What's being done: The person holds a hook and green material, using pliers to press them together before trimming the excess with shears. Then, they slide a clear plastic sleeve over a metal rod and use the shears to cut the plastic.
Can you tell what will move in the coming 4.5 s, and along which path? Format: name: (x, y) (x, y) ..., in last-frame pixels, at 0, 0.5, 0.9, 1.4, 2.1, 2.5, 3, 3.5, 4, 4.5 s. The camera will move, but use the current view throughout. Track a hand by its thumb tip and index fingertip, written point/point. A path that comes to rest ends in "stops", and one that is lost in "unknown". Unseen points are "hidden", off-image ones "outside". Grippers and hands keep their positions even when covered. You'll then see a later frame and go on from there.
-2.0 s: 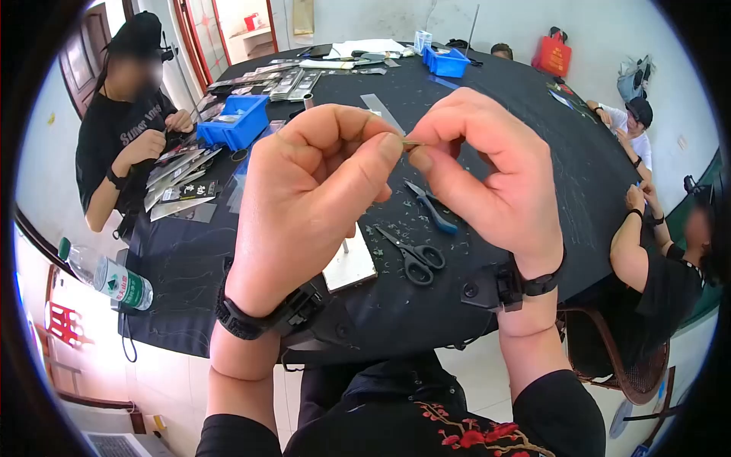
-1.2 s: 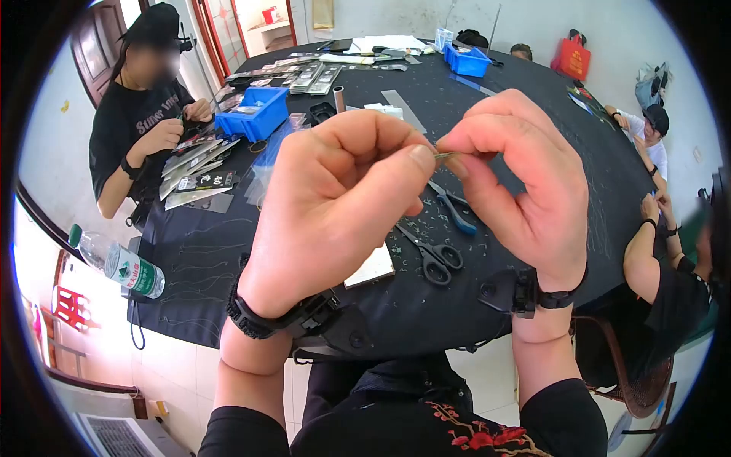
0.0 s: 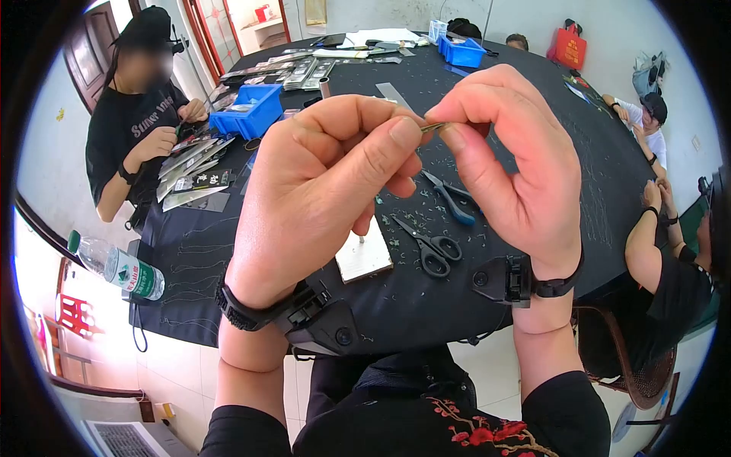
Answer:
small fishing hook with green wrap: (431, 127) (436, 130) (424, 112) (427, 126) (440, 120) (432, 111) (434, 120) (427, 106) (439, 126) (438, 127)
left hand: (403, 120)/(411, 131) (408, 118)/(416, 125) (408, 122)/(400, 115) (403, 133)/(404, 122) (410, 142)/(407, 129) (410, 126)/(411, 110) (414, 128)/(411, 116) (414, 127)/(401, 123) (415, 133)/(408, 119) (417, 121)/(424, 121)
right hand: (458, 128)/(455, 113) (460, 129)/(462, 118) (454, 140)/(451, 106) (445, 135)/(448, 125) (450, 131)/(454, 127) (465, 118)/(447, 122) (460, 128)/(452, 132) (461, 130)/(461, 91) (454, 137)/(454, 124) (467, 140)/(452, 113)

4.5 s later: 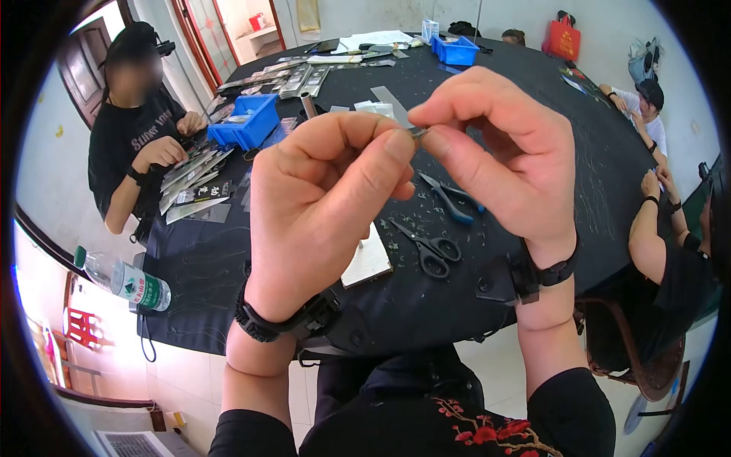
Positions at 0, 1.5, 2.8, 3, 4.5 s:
small fishing hook with green wrap: (416, 133) (415, 136) (379, 119) (390, 123) (406, 138)
left hand: (392, 128)/(403, 127) (388, 135)/(397, 146) (357, 138)/(354, 135) (364, 139)/(358, 136) (374, 140)/(384, 144)
right hand: (447, 143)/(430, 117) (435, 131)/(435, 112) (435, 155)/(437, 138) (419, 162)/(413, 131) (452, 100)/(413, 85)

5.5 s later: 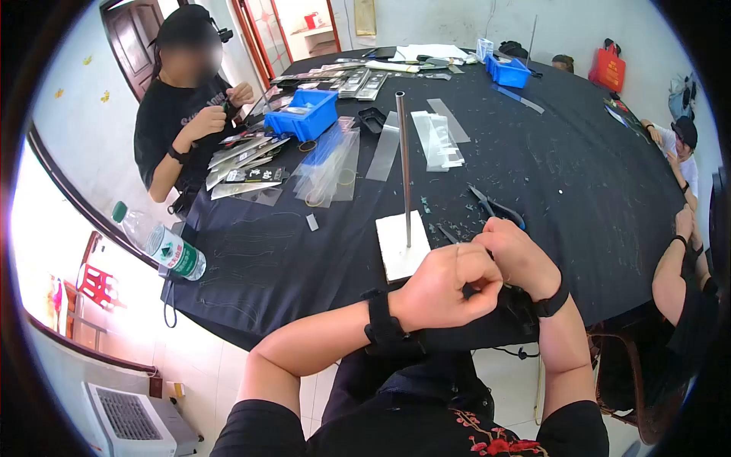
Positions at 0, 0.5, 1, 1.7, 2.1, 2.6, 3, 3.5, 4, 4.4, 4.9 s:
small fishing hook with green wrap: (484, 255) (480, 279) (465, 249) (455, 232) (450, 223) (438, 213) (436, 209) (444, 229) (437, 209) (441, 209) (442, 215)
blue-handled pliers: (496, 208) (496, 208) (488, 206) (487, 199) (481, 198) (458, 224) (462, 224) (463, 231) (479, 215) (454, 228) (458, 225)
left hand: (492, 282)/(491, 279) (472, 282)/(467, 282) (458, 253)/(455, 254) (452, 238)/(450, 239) (446, 226)/(446, 227) (437, 219)/(435, 218) (437, 218)/(435, 218) (441, 234)/(439, 233) (429, 215)/(432, 214) (433, 222)/(432, 220) (437, 226)/(436, 223)
right hand: (479, 269)/(477, 248) (479, 266)/(477, 246) (490, 220)/(499, 209) (489, 209)/(500, 209) (481, 223)/(495, 217) (466, 261)/(485, 248) (471, 250)/(490, 243) (478, 254)/(496, 251) (483, 245)/(506, 241) (463, 269)/(479, 254) (467, 259)/(489, 251)

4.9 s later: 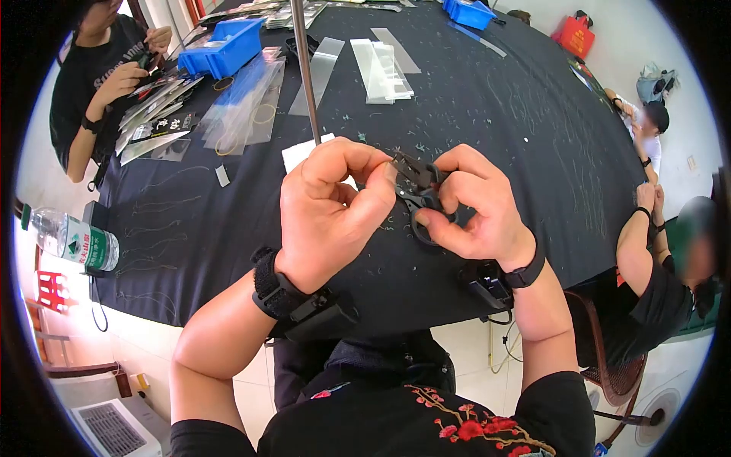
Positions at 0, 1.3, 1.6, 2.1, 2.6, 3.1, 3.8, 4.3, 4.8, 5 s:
small fishing hook with green wrap: (394, 159) (430, 205) (436, 206) (438, 210) (442, 213) (431, 212) (385, 162) (387, 160) (393, 163) (394, 166)
blue-handled pliers: (432, 181) (459, 166) (460, 164) (461, 168) (464, 170) (450, 175) (448, 185) (442, 171) (435, 194) (427, 195)
left hand: (386, 175)/(384, 171) (421, 208)/(419, 209) (423, 206)/(427, 208) (430, 213)/(432, 216) (432, 217)/(436, 218) (423, 219)/(420, 219) (379, 175)/(370, 175) (377, 171)/(368, 172) (382, 176)/(373, 177) (384, 179)/(376, 176)
right hand: (427, 220)/(461, 212) (446, 208)/(465, 144) (449, 208)/(458, 143) (449, 211)/(460, 144) (450, 209)/(463, 144) (439, 217)/(451, 149) (427, 227)/(430, 163) (438, 206)/(430, 162) (413, 244)/(423, 183) (412, 237)/(419, 188)

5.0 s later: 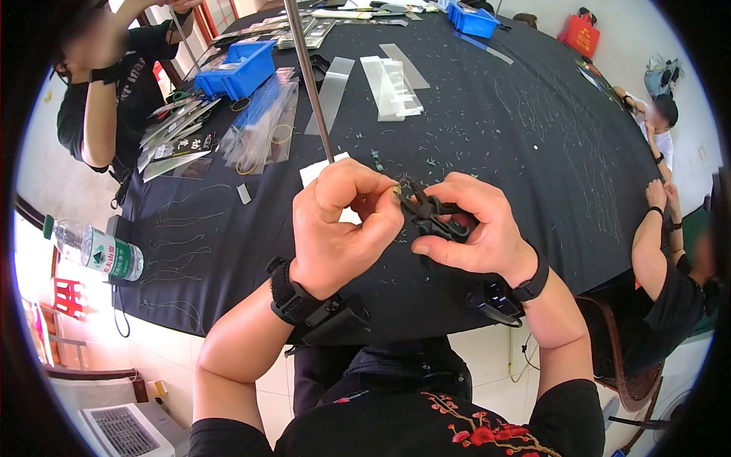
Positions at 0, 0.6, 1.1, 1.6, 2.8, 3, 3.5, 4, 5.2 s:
small fishing hook with green wrap: (400, 184) (397, 179) (387, 167) (392, 175) (397, 181) (398, 182) (398, 181) (395, 179) (402, 183)
blue-handled pliers: (433, 209) (432, 205) (438, 230) (432, 196) (436, 196) (430, 190) (437, 183) (446, 188) (432, 204)
left hand: (391, 196)/(383, 194) (389, 190)/(383, 189) (377, 177)/(374, 181) (384, 187)/(379, 189) unknown
right hand: (420, 249)/(425, 203) (429, 229)/(427, 202) (432, 257)/(424, 222) (425, 219)/(429, 195) (422, 215)/(428, 191) (422, 210)/(429, 185) (429, 200)/(434, 174) (430, 209)/(437, 187) (419, 240)/(431, 204)

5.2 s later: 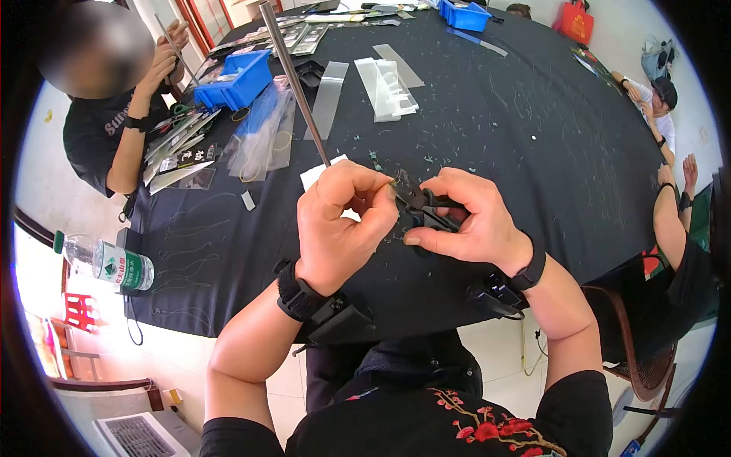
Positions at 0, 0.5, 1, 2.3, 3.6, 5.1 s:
small fishing hook with green wrap: (394, 182) (394, 183) (394, 184) (391, 182) (395, 187) (423, 211)
blue-handled pliers: (426, 200) (424, 202) (427, 207) (421, 200) (427, 210) (456, 189)
right hand: (415, 236)/(425, 200) (422, 225)/(421, 200) (425, 231)/(418, 209) (414, 237)/(418, 201) (422, 235)/(420, 216) (438, 212)/(438, 193)

